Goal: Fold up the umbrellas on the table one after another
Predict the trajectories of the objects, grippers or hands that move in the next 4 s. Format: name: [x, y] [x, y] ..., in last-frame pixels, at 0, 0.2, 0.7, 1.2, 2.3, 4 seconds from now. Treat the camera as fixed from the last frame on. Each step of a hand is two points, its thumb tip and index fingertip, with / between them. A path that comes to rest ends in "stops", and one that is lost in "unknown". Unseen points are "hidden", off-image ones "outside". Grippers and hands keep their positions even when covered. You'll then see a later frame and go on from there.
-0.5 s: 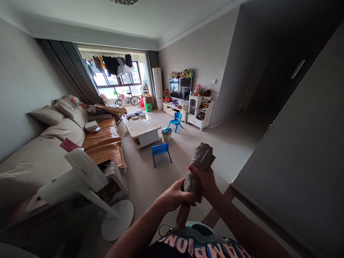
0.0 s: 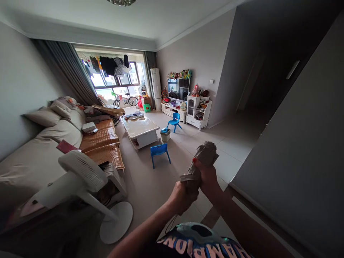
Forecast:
gray umbrella with wooden handle: [197, 171] [196, 175] [197, 168] [192, 168] [184, 160] [162, 179]
left hand: [196, 193]/[192, 186] [195, 192]/[196, 183] [195, 183]/[191, 175] [195, 188]/[192, 178] [184, 175]/[180, 160] [171, 189]/[165, 185]
right hand: [193, 159]/[196, 159] [195, 162]/[194, 163] [200, 156]/[196, 162] [200, 157]/[191, 162] [191, 167]/[195, 176] [162, 177]/[168, 184]

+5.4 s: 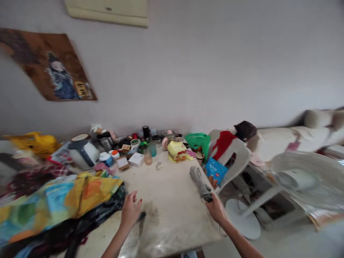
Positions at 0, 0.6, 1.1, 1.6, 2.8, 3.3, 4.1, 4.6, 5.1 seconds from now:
gray umbrella with wooden handle: [203, 186] [194, 183] [195, 182] [195, 182] [195, 182] [195, 182] [195, 182] [195, 182] hidden
colorful floral umbrella: [59, 204] [59, 204] [70, 201] [69, 203] [109, 145] [284, 257] hidden hidden hidden
left hand: [139, 199]/[137, 192] [75, 225]/[50, 234] [85, 220]/[80, 225] [60, 247]/[47, 251] [121, 176]/[120, 177] outside/[247, 251] unknown
right hand: [209, 202]/[208, 195] [196, 188]/[203, 184] [189, 200]/[190, 197] [190, 205]/[190, 202] [164, 199]/[162, 190] [280, 225]/[272, 206] unknown

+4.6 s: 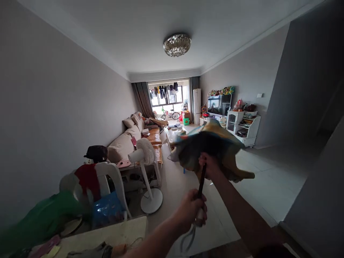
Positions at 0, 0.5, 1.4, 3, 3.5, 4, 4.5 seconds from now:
colorful floral umbrella: [209, 149] [223, 120] [196, 137] outside hidden hidden outside
left hand: [204, 206]/[204, 198] [206, 189]/[205, 186] [197, 191]/[195, 188] unknown

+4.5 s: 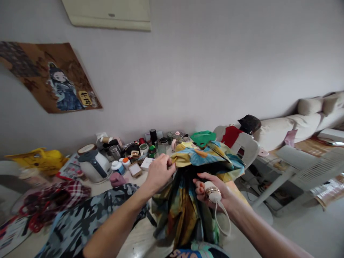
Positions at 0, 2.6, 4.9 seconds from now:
colorful floral umbrella: [191, 183] hidden [219, 155]
left hand: [174, 166]/[169, 170] [184, 198]/[194, 192] [209, 183]/[195, 174]

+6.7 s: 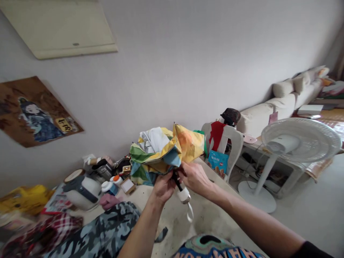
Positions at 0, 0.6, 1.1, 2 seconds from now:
colorful floral umbrella: [166, 154] [157, 151] [167, 159] [165, 163]
left hand: [174, 171]/[171, 167] [152, 171]/[148, 177] [163, 175]/[161, 180] [168, 180]/[167, 185]
right hand: [179, 172]/[178, 172] [182, 183]/[182, 177] [179, 172]/[174, 167] [191, 167]/[193, 159]

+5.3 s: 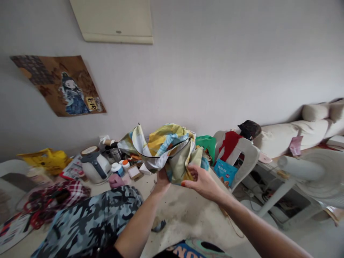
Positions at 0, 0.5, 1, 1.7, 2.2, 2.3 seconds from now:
colorful floral umbrella: [167, 150] [172, 155] [174, 153] [173, 145] [176, 146] [176, 146]
right hand: [184, 182]/[187, 175] [189, 190]/[194, 195] [239, 157]/[237, 149] [217, 167]/[224, 156] [233, 155]/[229, 152] [232, 157]/[228, 153]

